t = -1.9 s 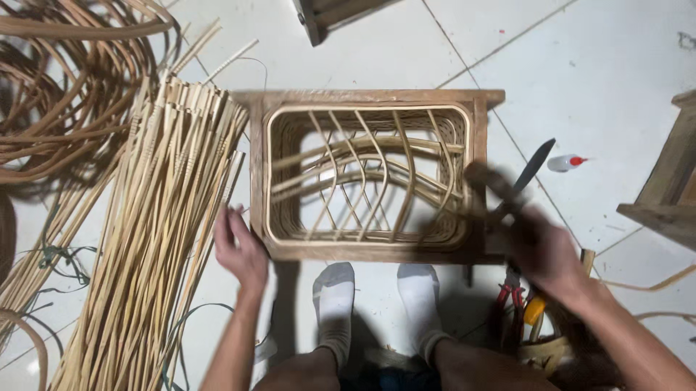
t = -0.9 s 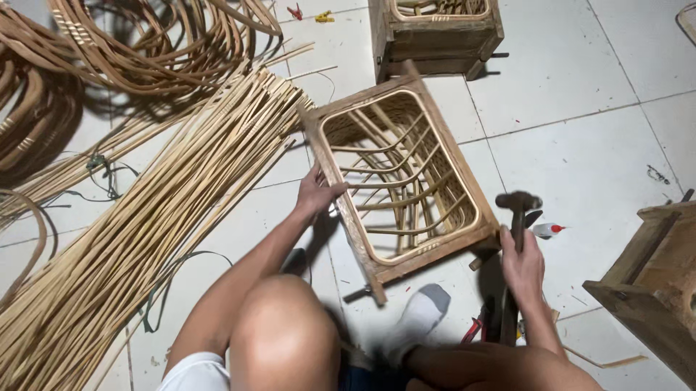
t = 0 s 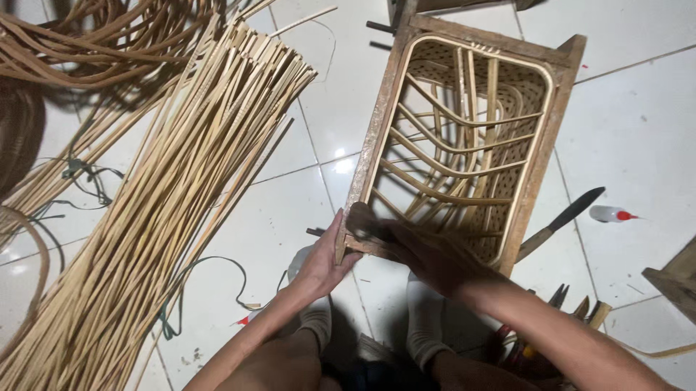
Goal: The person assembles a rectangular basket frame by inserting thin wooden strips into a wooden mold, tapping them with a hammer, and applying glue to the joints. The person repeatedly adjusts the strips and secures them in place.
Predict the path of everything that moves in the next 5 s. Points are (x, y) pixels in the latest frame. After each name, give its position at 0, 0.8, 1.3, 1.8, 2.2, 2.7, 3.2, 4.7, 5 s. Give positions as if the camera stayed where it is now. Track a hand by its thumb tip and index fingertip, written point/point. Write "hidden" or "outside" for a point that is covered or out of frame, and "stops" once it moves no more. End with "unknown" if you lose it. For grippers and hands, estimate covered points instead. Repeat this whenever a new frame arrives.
wooden mold with woven basket: (459, 152) (444, 125) (432, 130) (426, 133) (438, 122) (438, 131) (419, 149) (430, 172) (430, 164)
ball-peen hammer: (389, 234) (479, 290) (516, 256) (508, 288) (494, 270) (522, 268) (595, 143) (493, 50) (445, 25)
left hand: (361, 260)/(337, 207) (362, 247)/(400, 230) (359, 253)/(389, 233) (361, 251)/(390, 235) (366, 252)/(393, 234) (367, 256)/(391, 239) (330, 209)/(319, 184) (337, 216)/(330, 193) (335, 216)/(330, 192)
right hand: (393, 248)/(386, 222) (488, 320)/(491, 292) (508, 280)/(511, 251) (506, 300)/(511, 277) (497, 299)/(496, 279) (518, 289)/(525, 263) (603, 165)/(579, 144) (503, 58)/(489, 47) (458, 48)/(444, 21)

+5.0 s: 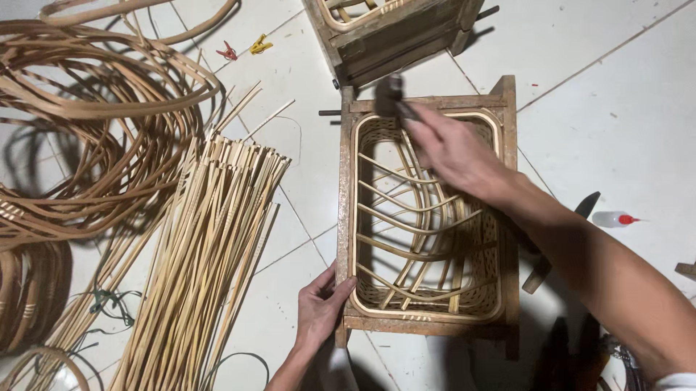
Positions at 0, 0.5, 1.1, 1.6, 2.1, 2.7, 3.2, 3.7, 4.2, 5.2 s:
wooden mold with woven basket: (427, 215) (413, 185) (423, 200) (424, 176) (412, 178) (410, 188) (408, 180) (415, 179) (411, 181) (394, 189)
ball-peen hammer: (405, 111) (322, 174) (334, 118) (374, 204) (531, 317) (572, 319) (626, 325) (588, 312) (584, 306) (598, 309)
left hand: (352, 281)/(343, 259) (358, 300)/(321, 253) (364, 305)/(329, 254) (367, 304)/(331, 244) (374, 302)/(383, 271) (368, 305)/(388, 283) (373, 295)/(387, 273) (381, 292)/(393, 269) (379, 291)/(378, 258) (354, 300)/(348, 267)
right hand: (418, 126)/(404, 106) (343, 172)/(333, 153) (348, 107)/(346, 101) (391, 207)/(381, 190) (504, 334)/(500, 314) (510, 320)/(512, 288) (526, 310)/(527, 288) (519, 290)/(512, 264) (535, 297)/(525, 269) (544, 305)/(552, 297)

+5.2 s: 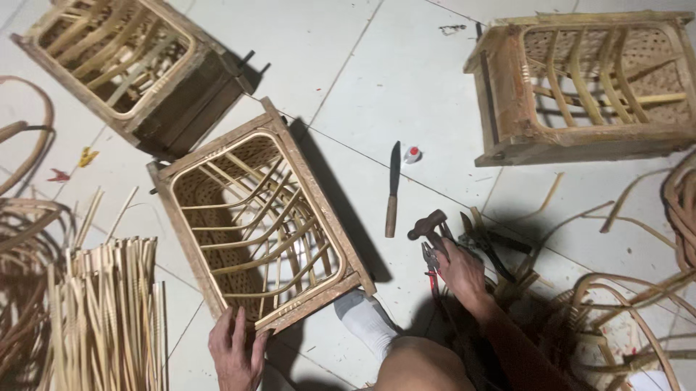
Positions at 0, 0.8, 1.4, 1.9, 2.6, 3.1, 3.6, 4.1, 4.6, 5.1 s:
wooden mold with woven basket: (259, 226) (274, 236) (277, 249) (275, 251) (276, 250) (276, 252) (277, 251) (272, 249) stops
glue bottle with red nozzle: (412, 154) (410, 143) (216, 169) (195, 174) (204, 167) (232, 158) (258, 145) (276, 135) (311, 174) (304, 174)
left hand: (267, 335)/(241, 313) (284, 348)/(256, 320) (209, 260)/(171, 249) (208, 260)/(177, 244) (212, 259)/(185, 241) (213, 262)/(185, 244) (213, 261)/(180, 246) (210, 258)/(175, 245) (215, 249)/(178, 237) (211, 252)/(178, 239)
right hand: (437, 252)/(444, 241) (399, 147)/(411, 140) (245, 177)/(236, 156) (231, 181)/(221, 161) (239, 174)/(229, 153) (265, 165)/(257, 146) (285, 154)/(275, 130) (305, 146)/(300, 128) (322, 174)/(328, 193) (311, 170)/(320, 190)

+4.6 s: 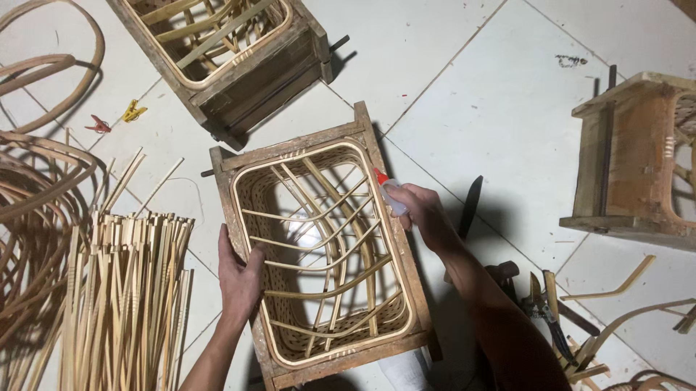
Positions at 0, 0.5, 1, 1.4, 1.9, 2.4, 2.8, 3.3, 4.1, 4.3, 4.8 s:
wooden mold with woven basket: (323, 252) (321, 252) (319, 246) (315, 234) (313, 240) (318, 236) (310, 237) (298, 232) (305, 230) (306, 230) (313, 228)
glue bottle with red nozzle: (393, 193) (387, 192) (400, 236) (408, 262) (414, 294) (421, 317) (425, 340) (419, 335) (405, 341) (402, 349) (384, 351)
left hand: (262, 247)/(222, 224) (259, 250)/(222, 227) (262, 245)/(220, 224) (251, 241)/(214, 218) (299, 353)/(276, 327) (318, 367)/(299, 337) (310, 367)/(274, 340) (269, 349)/(253, 321) (271, 354)/(255, 321) (270, 358)/(255, 322) (272, 361)/(255, 320)
right hand: (394, 191)/(393, 210) (385, 185)/(385, 206) (399, 233)/(402, 249) (406, 265)/(414, 280) (410, 295)/(418, 310) (417, 316)/(429, 335) (422, 345)/(425, 355) (430, 351)/(423, 320) (416, 354)/(407, 334) (412, 366)/(403, 337) (390, 365)/(385, 343)

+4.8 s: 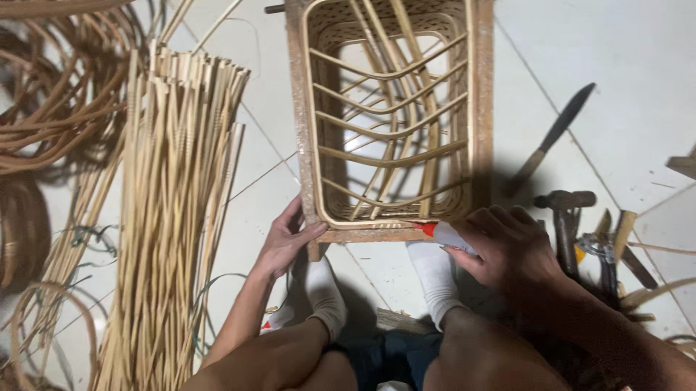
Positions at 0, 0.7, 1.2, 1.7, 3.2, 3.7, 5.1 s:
wooden mold with woven basket: (389, 109) (395, 106) (402, 103) (401, 101) (397, 123) (399, 123) (399, 133)
glue bottle with red nozzle: (448, 235) (394, 235) (378, 230) (342, 173) (311, 62) (304, 42) outside
right hand: (451, 250)/(453, 226) (401, 250)/(398, 222) (386, 248)/(384, 223) (353, 173)/(339, 161) (334, 39)/(301, 40) (321, 24)/(303, 20) (374, 5)/outside

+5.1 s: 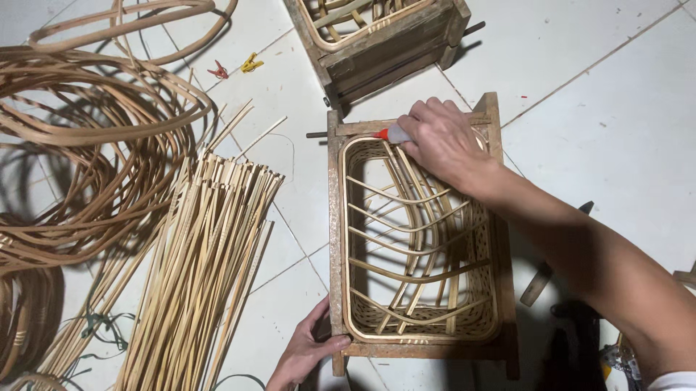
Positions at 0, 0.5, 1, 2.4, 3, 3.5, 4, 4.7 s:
wooden mold with woven basket: (419, 237) (420, 241) (418, 237) (415, 227) (414, 222) (413, 217) (419, 213) (414, 211)
glue bottle with red nozzle: (397, 134) (433, 139) (480, 135) (531, 188) (533, 227) (527, 245) (519, 278) (517, 325)
left hand: (348, 339)/(333, 295) (347, 342)/(334, 298) (348, 337)/(335, 295) (356, 326)/(341, 289) (356, 324)/(339, 289) (356, 319)/(340, 284) stops
right hand: (408, 139)/(405, 125) (437, 145)/(436, 127) (481, 148)/(479, 119) (537, 182)/(523, 194) (543, 223)/(529, 238) (530, 246)/(522, 252) (515, 278)/(515, 280) (516, 323)/(516, 338)

